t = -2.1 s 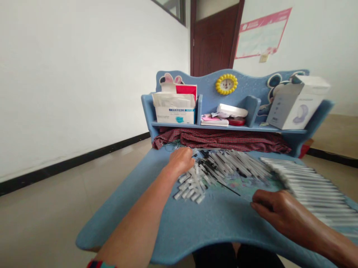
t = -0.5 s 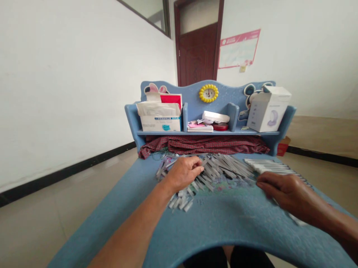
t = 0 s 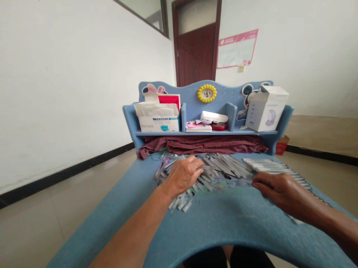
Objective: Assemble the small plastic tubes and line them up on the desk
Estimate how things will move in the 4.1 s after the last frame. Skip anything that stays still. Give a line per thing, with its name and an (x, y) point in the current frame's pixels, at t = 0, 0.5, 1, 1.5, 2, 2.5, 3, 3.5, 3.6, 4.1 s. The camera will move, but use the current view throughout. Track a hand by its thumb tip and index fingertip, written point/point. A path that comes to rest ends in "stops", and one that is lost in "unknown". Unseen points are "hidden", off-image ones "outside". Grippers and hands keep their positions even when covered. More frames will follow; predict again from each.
translucent plastic pen tube: hidden hidden (203, 167) (191, 154) (191, 155) (197, 160) (198, 161) stops
left hand: (202, 171)/(202, 169) (203, 174)/(203, 172) (206, 170)/(206, 171) (194, 156)/(193, 158) (194, 158)/(193, 161) (197, 165)/(197, 169) (198, 167)/(198, 170) (199, 169)/(199, 172) stops
right hand: (254, 184)/(255, 192) (246, 182)/(248, 190) (209, 168)/(219, 177) (202, 178)/(202, 182) (201, 181)/(201, 184) (207, 157)/(207, 157) (206, 159)/(205, 159) stops

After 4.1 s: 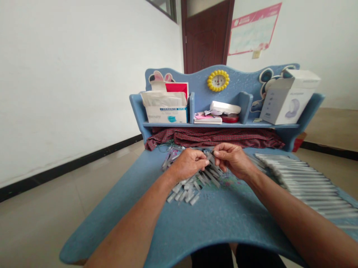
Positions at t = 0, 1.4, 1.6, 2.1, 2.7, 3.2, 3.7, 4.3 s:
translucent plastic pen tube: (208, 155) (209, 163) (210, 163) (210, 160) (211, 163) stops
right hand: (215, 153)/(215, 154) (212, 159)/(221, 169) (212, 158)/(220, 169) (211, 158)/(220, 170) (213, 162)/(219, 167) (214, 161)/(218, 166) (213, 159)/(219, 167) (212, 160)/(218, 168)

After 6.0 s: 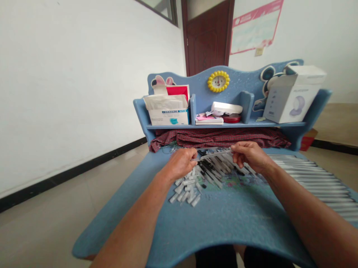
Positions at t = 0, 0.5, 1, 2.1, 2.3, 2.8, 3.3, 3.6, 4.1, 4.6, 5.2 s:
translucent plastic pen tube: (215, 154) (215, 156) (215, 155) (211, 151) (215, 157) (280, 155) (272, 155) hidden hidden hidden hidden
left hand: (195, 163)/(195, 163) (199, 165)/(198, 164) (202, 160)/(198, 159) (207, 156)/(201, 156) (213, 159)/(208, 161) (214, 165)/(210, 167) (210, 164)/(205, 167) (206, 165)/(203, 167) (204, 166)/(201, 169) (205, 168)/(212, 167) (193, 159)/(194, 160)
right hand: (230, 148)/(235, 154) (229, 149)/(235, 155) (230, 151)/(234, 158) (222, 152)/(219, 152) (224, 156)/(220, 159) (304, 157)/(294, 158) (289, 154)/(281, 156) (242, 165)/(243, 165) (240, 166)/(240, 162) (217, 172)/(220, 177) (209, 180)/(214, 181)

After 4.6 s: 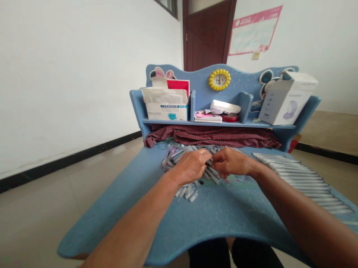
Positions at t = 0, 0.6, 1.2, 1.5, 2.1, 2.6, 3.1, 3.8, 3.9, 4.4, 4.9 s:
translucent plastic pen tube: (211, 159) (214, 161) (217, 163) (216, 163) (215, 157) (216, 150) (211, 155) (202, 156) (204, 156) (211, 158) (212, 162)
small black end plug: hidden hidden hidden hidden (233, 184) (233, 184) (233, 184) (228, 180) (226, 176) (224, 155) (222, 158)
left hand: (204, 165)/(211, 164) (191, 155)/(192, 156) (176, 151)/(179, 151) (177, 152)/(179, 152) (182, 155)/(185, 155) (186, 157)/(187, 160) (203, 163)/(205, 167) (201, 163)/(201, 166) (201, 164)/(201, 167) (204, 167)/(205, 170) (206, 171)/(208, 174)
right hand: (216, 168)/(219, 174) (206, 176)/(211, 178) (222, 166)/(225, 170) (220, 168)/(224, 171) (225, 162)/(227, 167) (228, 152)/(232, 158) (219, 160)/(227, 166) (235, 183)/(236, 187) (235, 178)/(232, 181) (225, 157)/(224, 155) (223, 159)/(222, 159)

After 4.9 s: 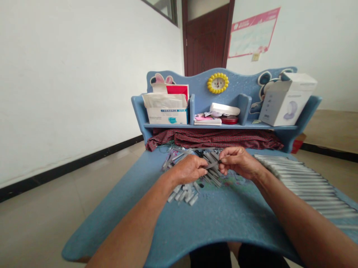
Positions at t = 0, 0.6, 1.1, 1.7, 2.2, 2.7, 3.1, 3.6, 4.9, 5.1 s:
translucent plastic pen tube: (211, 165) (212, 164) (211, 165) (209, 164) (209, 164) (209, 165) (209, 162) (212, 150) (208, 163) (209, 160)
left hand: (206, 174)/(208, 177) (205, 173)/(207, 178) (205, 173)/(202, 177) (204, 172)/(202, 176) (203, 171)/(203, 174) (203, 171)/(202, 172) (204, 167)/(203, 167) unknown
right hand: (222, 162)/(221, 162) (221, 163)/(220, 162) (217, 160)/(223, 171) (215, 160)/(221, 168) (215, 158)/(224, 170) (214, 162)/(225, 171) (214, 162)/(220, 169) (223, 153)/(227, 161) (223, 161)/(227, 167) (224, 160)/(228, 166)

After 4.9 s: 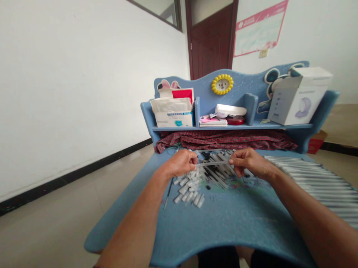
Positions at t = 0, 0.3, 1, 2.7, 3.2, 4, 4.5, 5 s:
translucent plastic pen tube: (214, 164) (214, 161) (205, 156) (277, 156) (280, 158) hidden hidden hidden
left hand: (194, 169)/(196, 170) (199, 165)/(199, 165) (191, 150)/(189, 150) (208, 161)/(205, 164) (196, 166)/(197, 169) (190, 169)/(194, 172) (195, 171)/(198, 174) (199, 170)/(201, 172)
right hand: (229, 162)/(234, 169) (230, 161)/(234, 167) (219, 161)/(228, 172) (298, 155)/(291, 157) (301, 151)/(293, 155) (218, 182)/(219, 183) (217, 182)/(219, 183) (222, 178)/(223, 185)

